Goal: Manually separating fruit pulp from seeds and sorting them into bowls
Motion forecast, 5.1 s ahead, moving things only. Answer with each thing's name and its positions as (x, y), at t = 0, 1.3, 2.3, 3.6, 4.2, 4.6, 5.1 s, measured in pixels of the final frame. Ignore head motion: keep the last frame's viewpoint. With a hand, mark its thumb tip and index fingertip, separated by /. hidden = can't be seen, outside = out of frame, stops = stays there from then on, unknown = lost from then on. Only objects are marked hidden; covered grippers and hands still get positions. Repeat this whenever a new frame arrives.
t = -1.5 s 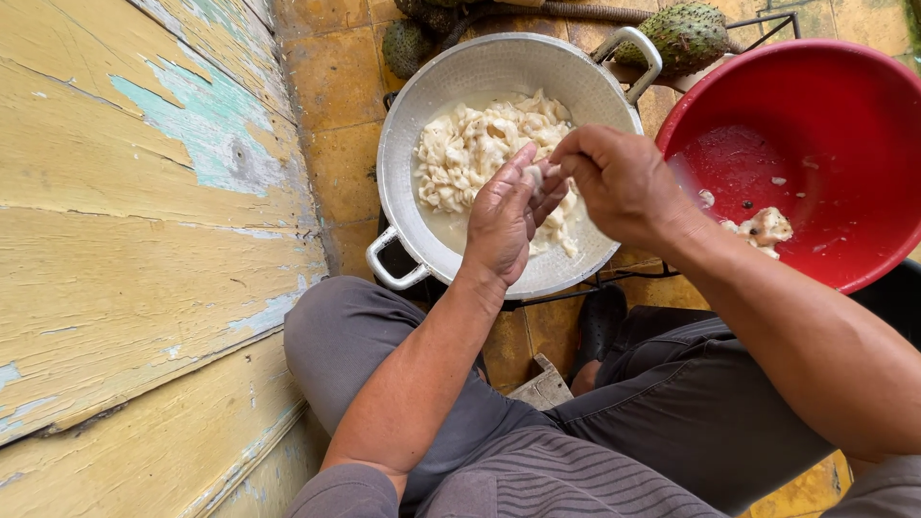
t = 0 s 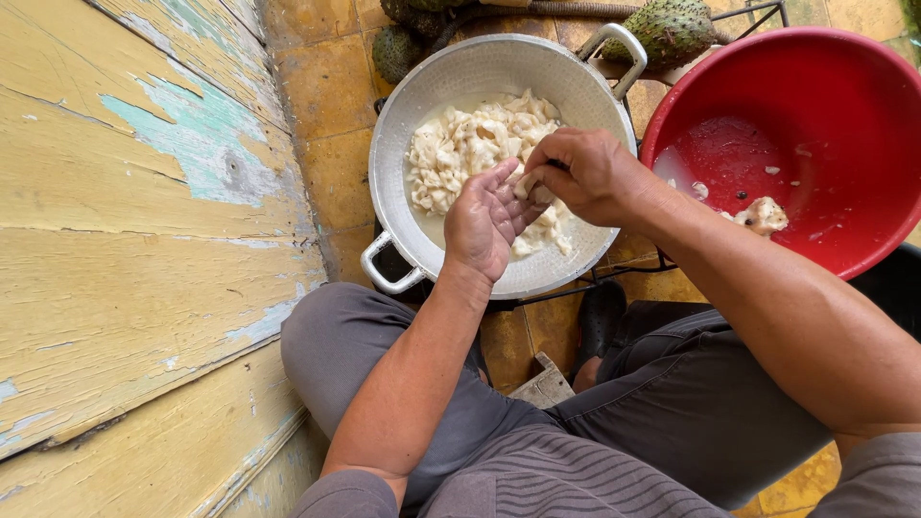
large seeded soursop pulp chunk: (764, 214) (764, 214) (764, 214) (784, 198) (654, 183) (535, 170) (537, 187)
left hand: (486, 170)/(512, 159) (403, 163)/(496, 137) (541, 207)/(508, 154) (562, 201)/(530, 153) (588, 212)/(581, 172) (518, 193)/(519, 161) (517, 194)/(523, 164)
right hand: (536, 172)/(538, 178) (548, 134)/(543, 145) outside (771, 206)/(786, 193) (636, 210)/(626, 183) (557, 187)/(541, 152) (559, 164)/(551, 152)

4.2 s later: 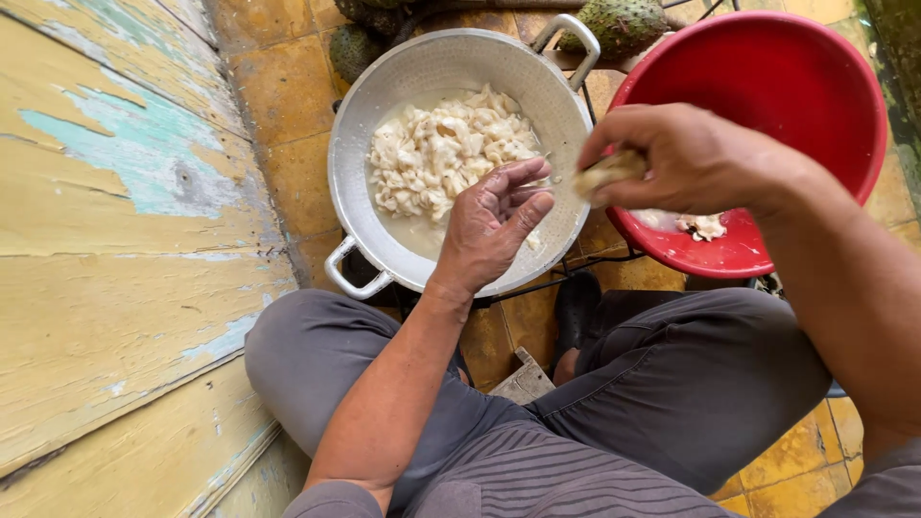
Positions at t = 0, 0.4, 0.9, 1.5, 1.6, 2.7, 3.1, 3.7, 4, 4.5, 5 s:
large seeded soursop pulp chunk: (610, 173) (484, 167) (489, 183) (503, 202) (505, 203) (497, 212) (492, 214) (479, 208) (482, 213) (489, 208) (480, 189)
left hand: (550, 206)/(543, 164) (478, 189)/(479, 157) (478, 191)/(484, 159) (490, 199)/(494, 178) (489, 198)/(496, 178) (495, 189)/(489, 187) (493, 188)/(485, 187) (472, 177)/(475, 182) (474, 178)/(479, 189) (472, 184)/(479, 180) (462, 177)/(463, 165)
right hand: (598, 201)/(587, 174) (516, 181)/(497, 146) (518, 157)/(509, 146) (527, 180)/(522, 166) (527, 181)/(524, 168) (509, 177)/(516, 167) (513, 159)/(523, 170) (519, 164)/(517, 170) (504, 171)/(506, 171) (524, 159)/(515, 166) (504, 183)/(507, 166)

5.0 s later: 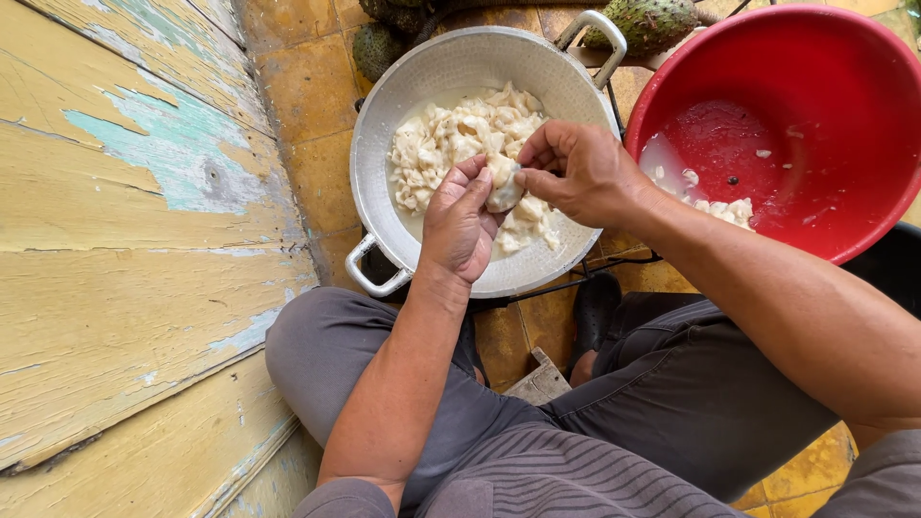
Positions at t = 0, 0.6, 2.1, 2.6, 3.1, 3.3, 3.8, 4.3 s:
large seeded soursop pulp chunk: (502, 184) (514, 190) (513, 182) (509, 178) (521, 190) stops
left hand: (482, 173)/(482, 161) (497, 176)/(497, 165) (506, 179)/(491, 156) (494, 173)/(483, 153) (510, 183)/(497, 163) (516, 184)/(501, 166) (513, 186)/(501, 165) (516, 181)/(510, 159)
right hand: (525, 179)/(529, 161) (542, 166)/(535, 163) (555, 157)/(546, 153) (548, 156)/(545, 156) (528, 177)/(533, 169) (529, 183)/(528, 173) (541, 180)/(535, 177) (548, 176)/(544, 172)

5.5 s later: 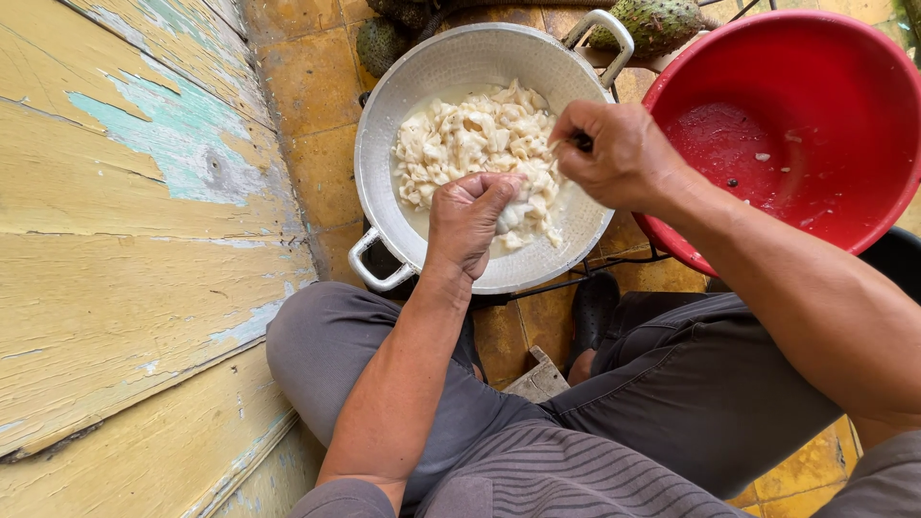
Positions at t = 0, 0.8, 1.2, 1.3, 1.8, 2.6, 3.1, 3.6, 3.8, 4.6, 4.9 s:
large seeded soursop pulp chunk: (512, 201) (516, 175) (507, 177) (504, 178) (479, 163) (462, 161) (474, 157) (499, 168) (509, 168) stops
left hand: (513, 185)/(514, 179) (503, 174)/(509, 158) (488, 163)/(501, 159) (484, 162)/(498, 157) (481, 159)/(489, 150) (467, 152)/(475, 149) (487, 163)/(481, 147) (513, 177)/(509, 151) (525, 182)/(519, 149) (518, 173)/(518, 156) (525, 178)/(523, 158)
right hand: (567, 151)/(560, 151) (558, 162)/(555, 160) (574, 152)/(561, 154) (570, 156)/(561, 152) (568, 105)/(562, 115) (585, 142)/(572, 151) (871, 313)/(891, 310) (794, 159)/(806, 145) (613, 163)/(598, 158) (535, 185)/(533, 167) (536, 167)/(546, 177)

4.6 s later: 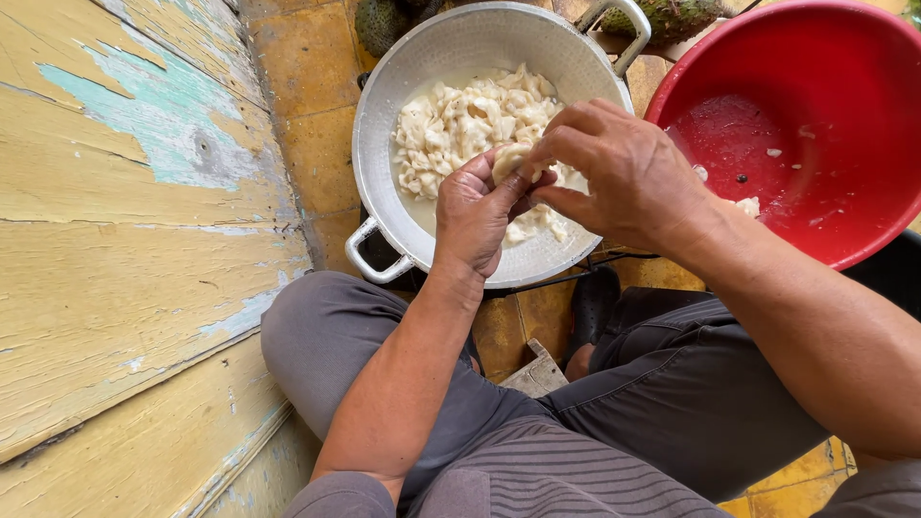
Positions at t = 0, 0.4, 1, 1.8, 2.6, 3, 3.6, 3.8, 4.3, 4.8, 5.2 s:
large seeded soursop pulp chunk: (514, 163) (520, 164) (520, 154) (489, 153) (477, 158) (479, 158) (486, 163) (490, 166) (497, 168) (483, 162) (484, 165)
left hand: (530, 169)/(529, 151) (536, 174)/(534, 153) (521, 169)/(519, 145) (491, 158)/(491, 136) (520, 164)/(481, 137) (526, 167)/(483, 138) (531, 169)/(486, 142) (534, 171)/(489, 144) (531, 183)/(498, 150) (520, 171)/(491, 141) (534, 171)/(489, 144)
right hand: (546, 182)/(546, 164) (548, 164)/(559, 174) (565, 153)/(567, 144) (553, 164)/(557, 152) (533, 181)/(531, 149) (546, 166)/(543, 145) (551, 166)/(547, 158) (554, 162)/(548, 161) (561, 171)/(547, 170) (555, 168)/(541, 152) (545, 165)/(539, 164)

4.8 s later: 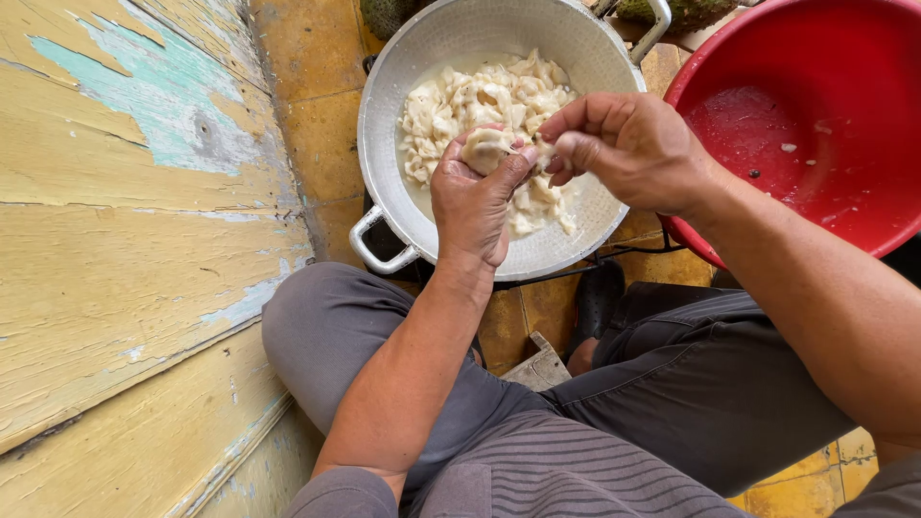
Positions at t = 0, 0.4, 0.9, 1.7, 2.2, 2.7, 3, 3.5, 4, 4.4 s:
large seeded soursop pulp chunk: (488, 150) (490, 153) (481, 143) (483, 137) (494, 126) (519, 135) (528, 143) (531, 145) (535, 149) (544, 158)
left hand: (526, 160)/(497, 129) (540, 159)/(495, 132) (523, 158)/(488, 125) (513, 153)/(487, 113) (486, 142)/(493, 121) (503, 144)/(515, 134) (518, 151)/(526, 129) (524, 151)/(531, 126) (537, 159)/(543, 138) (545, 164)/(552, 148)
right hand: (562, 157)/(548, 141) (552, 154)/(546, 152) (558, 150)/(546, 150) (530, 152)/(522, 122) (606, 137)/(597, 114) (883, 321)/(888, 313) (859, 338)/(855, 337) (651, 143)/(641, 127) (566, 150)/(561, 137) (574, 153)/(566, 144)

